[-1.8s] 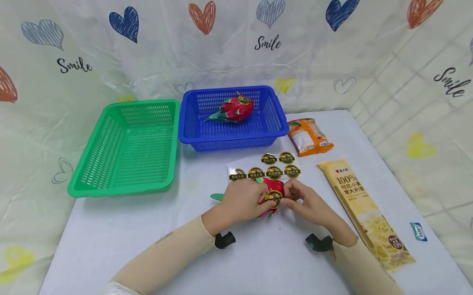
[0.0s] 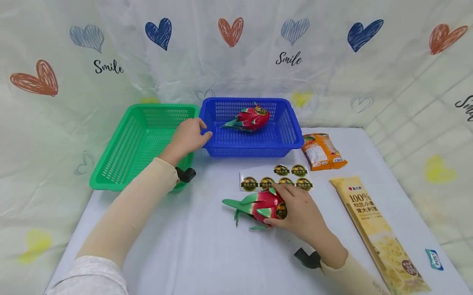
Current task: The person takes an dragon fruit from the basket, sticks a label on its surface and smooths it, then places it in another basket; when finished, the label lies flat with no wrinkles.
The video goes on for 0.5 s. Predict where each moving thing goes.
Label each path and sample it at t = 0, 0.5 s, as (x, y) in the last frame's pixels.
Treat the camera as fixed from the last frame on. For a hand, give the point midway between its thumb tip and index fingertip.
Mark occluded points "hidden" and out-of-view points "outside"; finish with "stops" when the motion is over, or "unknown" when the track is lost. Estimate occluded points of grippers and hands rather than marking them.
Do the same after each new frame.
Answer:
red dragon fruit: (262, 206) (266, 194)
left hand: (214, 132) (204, 132)
right hand: (275, 204) (277, 188)

